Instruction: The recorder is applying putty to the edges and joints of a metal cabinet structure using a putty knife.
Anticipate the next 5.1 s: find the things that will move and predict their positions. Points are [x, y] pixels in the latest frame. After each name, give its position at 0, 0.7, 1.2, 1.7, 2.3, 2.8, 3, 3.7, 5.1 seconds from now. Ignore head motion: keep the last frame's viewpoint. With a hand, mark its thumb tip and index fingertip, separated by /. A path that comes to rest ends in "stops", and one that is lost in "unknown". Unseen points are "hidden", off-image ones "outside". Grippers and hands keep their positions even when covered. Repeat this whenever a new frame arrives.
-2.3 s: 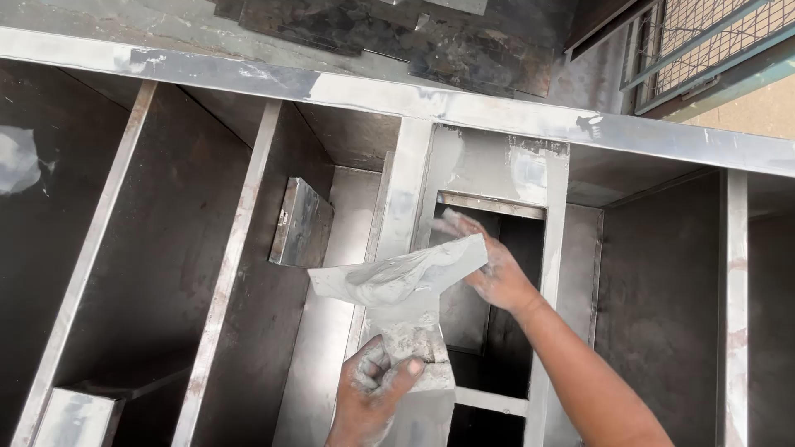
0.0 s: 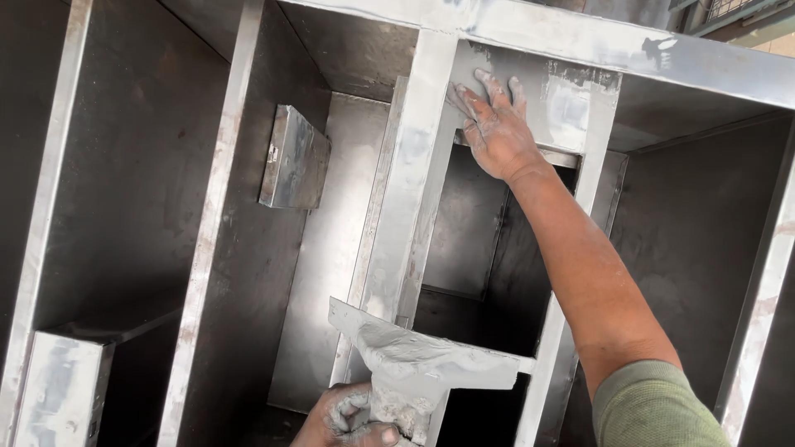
right hand: [468, 126]/[458, 89] outside unknown

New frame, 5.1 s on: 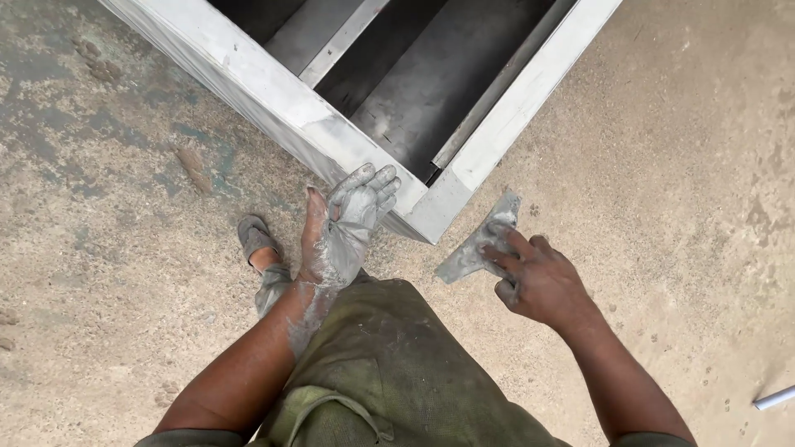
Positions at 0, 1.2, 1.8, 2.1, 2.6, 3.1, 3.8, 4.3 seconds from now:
wide putty knife with gray putty: [486, 245] [542, 141] [558, 71] [589, 99] [591, 13] [484, 146] [432, 198] [410, 204]
left hand: [307, 189]/[371, 169] [358, 180]/[408, 161] [493, 174]/[533, 192] [507, 168]/[542, 190] [447, 119]/[482, 163] outside/[383, 49] outside/[426, 74] outside/[377, 56]
right hand: [504, 289]/[484, 257] [559, 182]/[544, 147] [576, 119]/[563, 83] [598, 128]/[587, 96] [589, 36]/[586, 16] [479, 167]/[488, 164] [392, 225]/[423, 207] [363, 225]/[394, 205]

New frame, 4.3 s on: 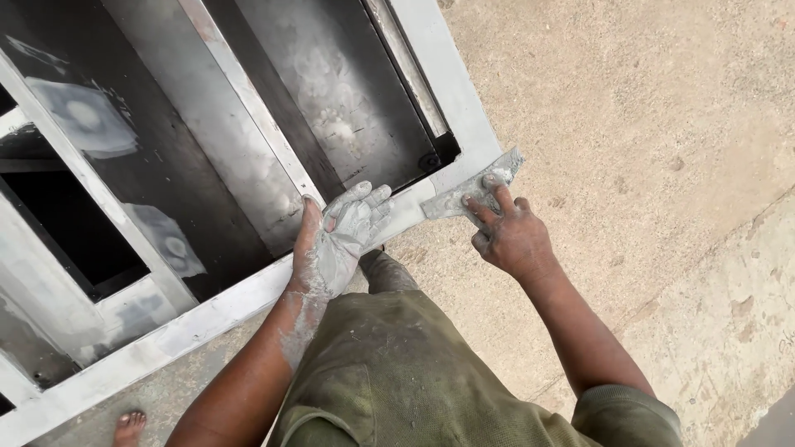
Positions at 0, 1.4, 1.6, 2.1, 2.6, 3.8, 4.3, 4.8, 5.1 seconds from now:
wide putty knife with gray putty: [476, 192] [401, 220] [404, 209] [445, 232] [448, 182] [425, 155] [448, 270] [516, 140] [492, 149]
left hand: [303, 202]/[368, 192] [235, 222]/[310, 202] [237, 228]/[310, 210] [258, 205]/[327, 194] [277, 209]/[339, 201] [180, 182]/[268, 151] [289, 117]/[410, 98] [294, 227]/[373, 167] [374, 275]/[415, 198]
right hand: [477, 241]/[470, 206] [399, 261]/[399, 222] [401, 252]/[400, 215] [445, 281]/[440, 247] [451, 220]/[445, 186] [396, 189]/[397, 177] [461, 292]/[449, 256] [547, 174]/[518, 159] [531, 164]/[498, 158]

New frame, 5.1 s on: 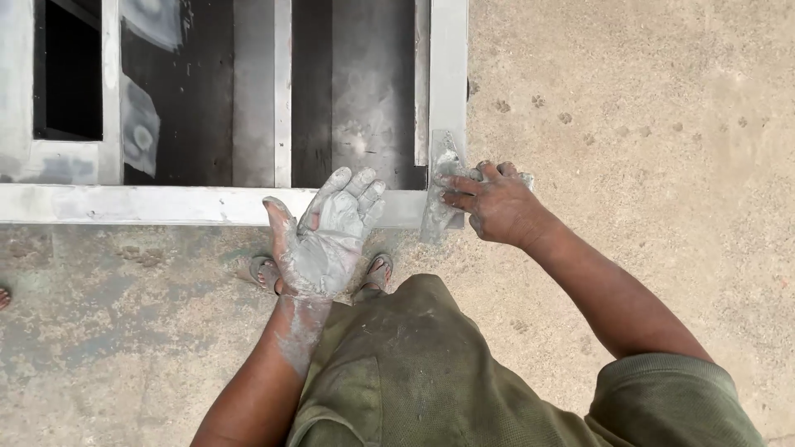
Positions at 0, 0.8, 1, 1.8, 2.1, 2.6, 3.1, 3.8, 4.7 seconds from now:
wide putty knife with gray putty: [450, 185] [431, 129] [423, 225] [444, 108] [384, 188] [453, 251] [457, 187] [492, 208] [441, 174]
left hand: [254, 196]/[343, 166] [225, 223]/[319, 198] [164, 209]/[274, 181] [150, 242]/[248, 211] [98, 219]/[189, 183] [123, 194]/[184, 157] [321, 238]/[386, 192] [329, 268]/[373, 209] [332, 273]/[375, 218]
right hand: [477, 215]/[452, 197] [442, 152]/[447, 130] [427, 253]/[436, 236] [441, 140]/[462, 104] [380, 219]/[408, 184] [438, 284]/[426, 242] [497, 219]/[470, 199] [522, 230]/[495, 212] [484, 194]/[456, 175]

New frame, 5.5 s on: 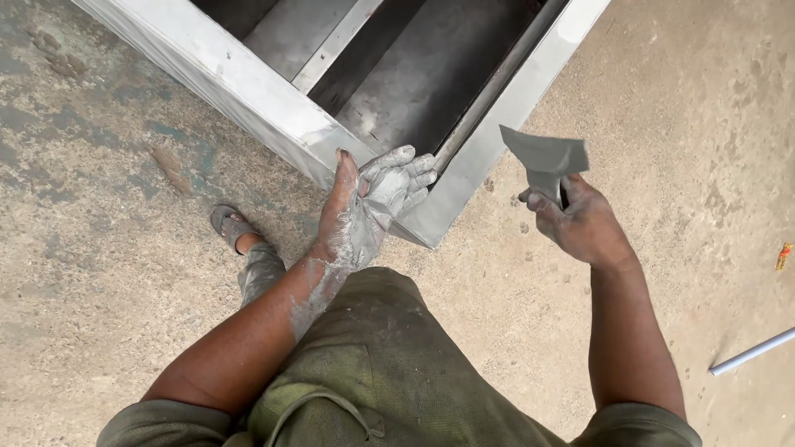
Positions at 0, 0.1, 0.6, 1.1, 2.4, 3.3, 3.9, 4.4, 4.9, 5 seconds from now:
wide putty knife with gray putty: [545, 161] [554, 123] [470, 190] [645, 299] [647, 49] outside outside outside outside outside
left hand: [342, 155]/[412, 153] [331, 155]/[405, 153] [237, 129]/[282, 99] [532, 177]/[552, 160] [639, 73]/[625, 12] [599, 2]/outside outside/[661, 5] outside outside outside
right hand: [536, 202]/[539, 160] [535, 150]/[554, 122] [450, 223]/[467, 191] [639, 331]/[630, 290] [660, 96]/[647, 55] [658, 35]/outside outside outside outside outside

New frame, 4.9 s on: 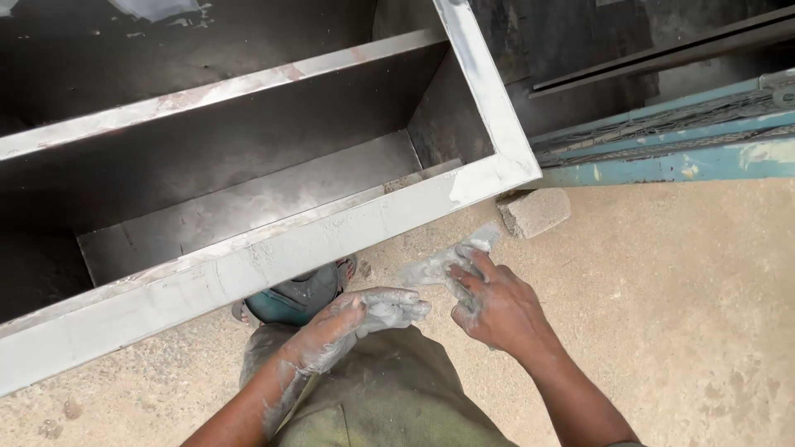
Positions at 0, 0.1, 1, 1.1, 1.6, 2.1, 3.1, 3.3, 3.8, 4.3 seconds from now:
wide putty knife with gray putty: [455, 263] [470, 217] [299, 227] [222, 259] [247, 281] [457, 224] [515, 180] [511, 178] [533, 232] [530, 177]
left hand: [359, 301]/[404, 294] [366, 306]/[407, 297] [367, 386]/[395, 315] [378, 409]/[400, 331] outside/[362, 393] outside/[357, 359] [361, 222]/[407, 181] [362, 210]/[409, 177] [394, 163]/[448, 143] [405, 175]/[448, 158]
right hand: [456, 298]/[451, 255] [465, 280]/[462, 234] [360, 239]/[306, 240] [289, 258]/[241, 268] [276, 268]/[245, 276] [499, 222]/[458, 224] [515, 225]/[503, 189] [504, 215]/[499, 183] [536, 268]/[520, 229] [540, 221]/[525, 183]

